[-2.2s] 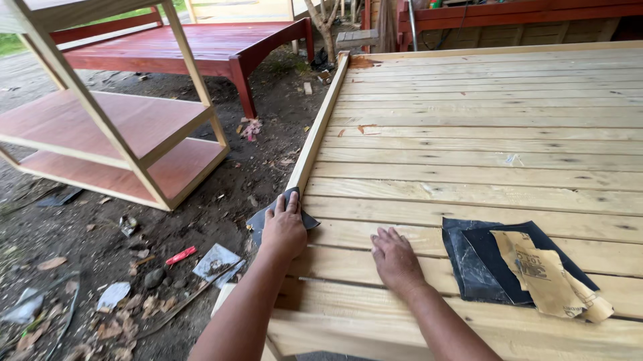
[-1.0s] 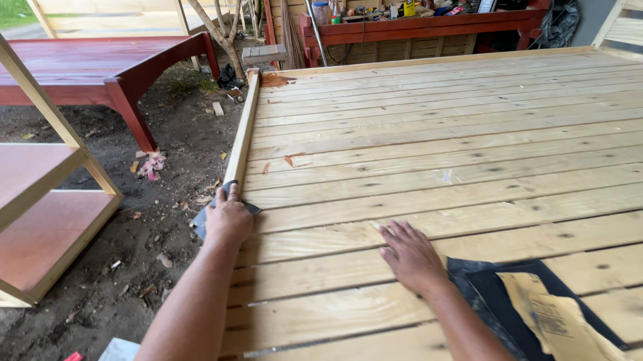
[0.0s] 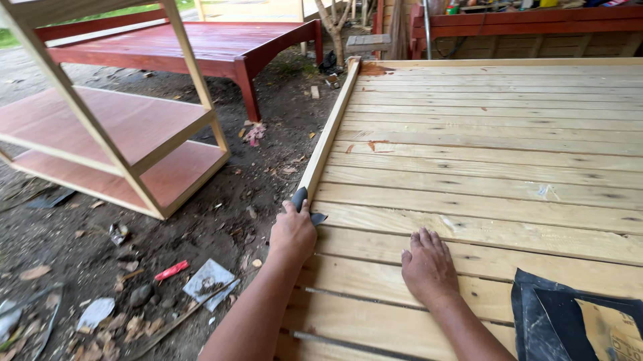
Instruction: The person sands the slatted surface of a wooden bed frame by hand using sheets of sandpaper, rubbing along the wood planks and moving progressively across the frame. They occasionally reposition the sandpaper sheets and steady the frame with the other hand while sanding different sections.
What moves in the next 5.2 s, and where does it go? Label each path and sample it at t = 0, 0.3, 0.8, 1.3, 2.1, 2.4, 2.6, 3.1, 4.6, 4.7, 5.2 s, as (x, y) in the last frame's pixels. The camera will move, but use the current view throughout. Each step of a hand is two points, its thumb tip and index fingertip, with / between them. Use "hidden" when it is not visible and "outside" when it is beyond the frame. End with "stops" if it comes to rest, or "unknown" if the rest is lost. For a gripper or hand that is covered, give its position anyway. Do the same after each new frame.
dark gray folded sandpaper sheet: (298, 215) (315, 187) (300, 226) (317, 195) (310, 234) (321, 202) (322, 212) (303, 281) (477, 230) (464, 226) (469, 227)
stack of black and tan sandpaper sheets: (588, 326) (588, 326) (588, 326) (588, 326) (588, 326) (588, 326) (588, 326) (588, 326) (581, 306) (573, 302) (586, 293)
left hand: (304, 214)/(304, 195) (326, 178)/(314, 160) (308, 225)/(310, 202) (331, 183)/(313, 169) (317, 234)/(315, 214) (332, 187)/(303, 182) (334, 201)/(323, 191) (298, 303)/(314, 258) (469, 203)/(476, 215) (456, 202)/(464, 211) (452, 205)/(466, 212)
right hand: (404, 248)/(417, 228) (413, 252)/(426, 233) (410, 246)/(423, 228) (421, 254)/(431, 238) (426, 251)/(432, 235) (430, 253)/(437, 240) (430, 249)/(438, 235) (430, 244)/(439, 227) (580, 303)/(628, 255) (577, 295)/(618, 248) (623, 246)/(630, 239)

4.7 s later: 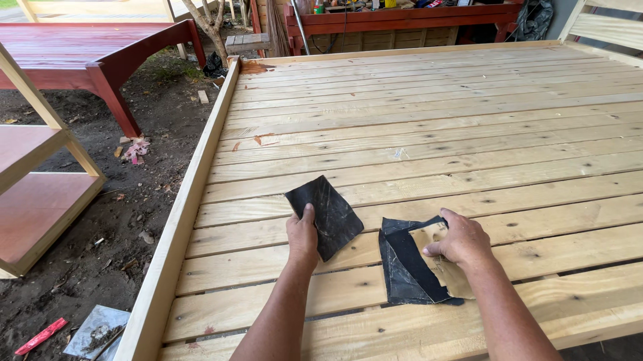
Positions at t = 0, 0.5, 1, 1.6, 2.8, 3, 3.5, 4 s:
dark gray folded sandpaper sheet: (325, 217) (333, 215) (379, 235) (378, 231) (370, 215) (358, 210) (364, 223) (346, 206)
stack of black and tan sandpaper sheets: (425, 260) (432, 249) (423, 256) (422, 263) (414, 254) (404, 219) (389, 219) (374, 203)
left hand: (312, 195)/(323, 201) (313, 198)/(329, 201) (360, 212)/(372, 223) (357, 210)/(367, 223) (351, 199)/(362, 204) (338, 198)/(350, 202) (345, 206)/(352, 213) (319, 196)/(333, 197)
right hand: (422, 255)/(444, 207) (445, 205)/(450, 198) (419, 233)/(431, 207) (413, 244)/(416, 222) (399, 223)/(394, 206) (394, 192)/(412, 167) (382, 189)/(382, 179) (378, 212)/(364, 206)

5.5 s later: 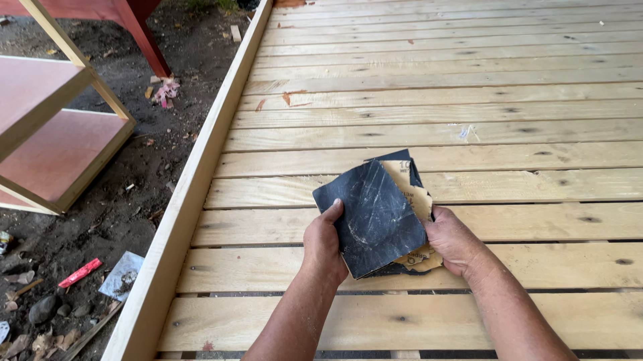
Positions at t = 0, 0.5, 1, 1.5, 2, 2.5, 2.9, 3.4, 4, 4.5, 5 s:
dark gray folded sandpaper sheet: (370, 218) (372, 236) (349, 247) (297, 191) (316, 206) (317, 215) (273, 154) (309, 142) (297, 143) (285, 170) (331, 166)
stack of black and tan sandpaper sheets: (404, 213) (408, 226) (458, 205) (423, 210) (405, 234) (489, 131) (462, 154) (458, 172) (453, 177) (453, 167) (458, 166)
left hand: (337, 202)/(355, 205) (347, 223)/(360, 224) (333, 256)/(345, 253) (300, 216)/(290, 199) (339, 225)/(333, 191) (338, 230)/(333, 201) (295, 161)/(284, 139) (322, 155)/(326, 131) (321, 146)/(314, 131) (307, 182)/(305, 155) (342, 181)/(347, 153)
right hand: (405, 216)/(401, 215) (418, 234)/(409, 233) (473, 227)/(477, 220) (444, 228)/(460, 213) (431, 261)/(441, 247) (488, 152)/(494, 154) (476, 177)/(492, 174) (476, 198)/(492, 194) (473, 202)/(488, 201) (472, 195)/(484, 195) (476, 194)/(489, 192)

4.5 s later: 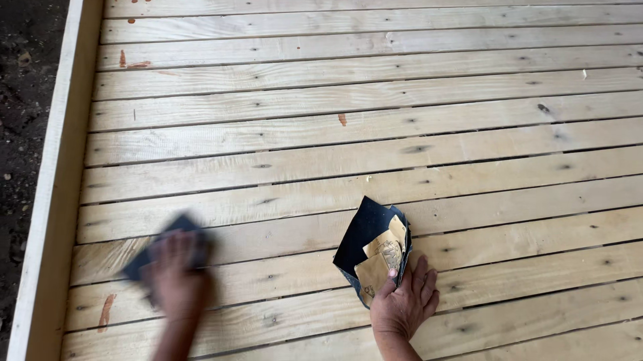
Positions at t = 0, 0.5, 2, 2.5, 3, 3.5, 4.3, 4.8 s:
dark gray folded sandpaper sheet: (169, 258) (231, 244) (149, 264) (163, 292) (165, 289) (180, 282) (150, 235) (146, 234)
stack of black and tan sandpaper sheets: (374, 250) (380, 243) (391, 239) (438, 210) (432, 215) stops
left hand: (203, 262)/(195, 226) (247, 259)/(251, 222) (179, 267)/(166, 234) (191, 296)/(179, 256) (198, 294)/(183, 257) (213, 284)/(196, 248) (178, 240)/(157, 210) (182, 233)/(155, 211)
right hand: (392, 271)/(405, 263) (396, 266)/(411, 256) (405, 261)/(421, 250) (442, 225)/(448, 229) (317, 249)/(348, 225) (321, 256)/(353, 230) (326, 252)/(357, 226) (327, 251)/(357, 226)

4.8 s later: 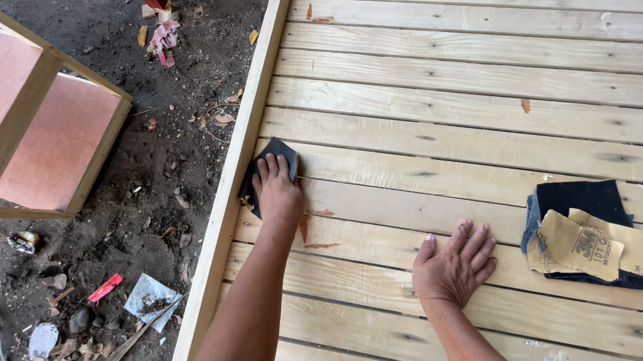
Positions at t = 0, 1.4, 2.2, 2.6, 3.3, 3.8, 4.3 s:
dark gray folded sandpaper sheet: (268, 176) (285, 225) (285, 207) (269, 180) (273, 245) (387, 206) (360, 210)
left hand: (297, 184)/(279, 158) (308, 233)/(304, 197) (310, 219)/(300, 182) (294, 182)/(277, 151) (301, 246)/(281, 215) (415, 223)/(401, 182) (376, 219)/(373, 181)

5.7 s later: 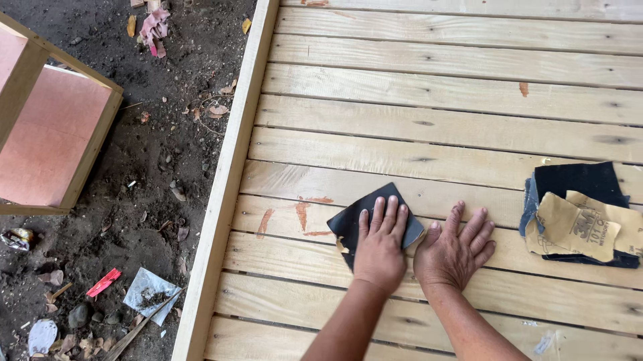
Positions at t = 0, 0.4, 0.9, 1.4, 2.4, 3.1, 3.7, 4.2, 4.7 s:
dark gray folded sandpaper sheet: (375, 227) (318, 232) (329, 208) (308, 195) (390, 163) (345, 191) (311, 199) (393, 193) (388, 163)
left hand: (386, 242)/(394, 205) (340, 241)/(334, 198) (354, 212)/(348, 179) (336, 196)/(320, 161) (414, 175)/(418, 142) (372, 199)/(375, 168) (339, 199)/(336, 167) (408, 210)/(421, 181) (398, 180)/(401, 177)
right hand: (434, 224)/(463, 202) (428, 219)/(454, 196) (539, 227)/(565, 201) (532, 243)/(569, 223) (513, 249)/(550, 231) stops

